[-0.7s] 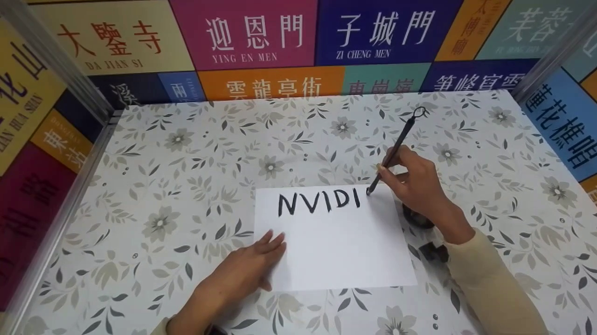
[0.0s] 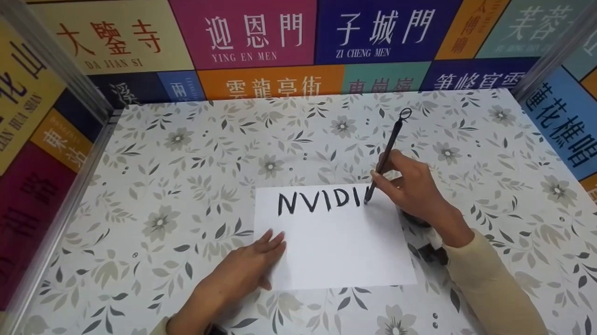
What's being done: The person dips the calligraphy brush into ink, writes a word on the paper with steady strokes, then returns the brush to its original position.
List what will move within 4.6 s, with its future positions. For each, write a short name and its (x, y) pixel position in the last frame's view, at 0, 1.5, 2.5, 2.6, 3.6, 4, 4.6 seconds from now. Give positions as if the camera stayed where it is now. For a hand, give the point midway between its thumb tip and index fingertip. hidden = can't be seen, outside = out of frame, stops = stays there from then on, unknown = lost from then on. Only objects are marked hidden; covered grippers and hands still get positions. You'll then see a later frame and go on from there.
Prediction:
black calligraphy brush: (384, 160) (404, 147) (399, 150) stops
right hand: (381, 168) (398, 152) (395, 157) stops

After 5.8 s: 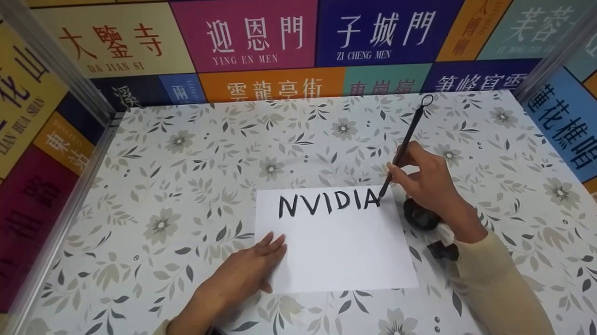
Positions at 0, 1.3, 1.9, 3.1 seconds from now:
black calligraphy brush: (400, 154) (508, 119) (458, 184) (442, 203)
right hand: (399, 159) (495, 128) (458, 167) (441, 186)

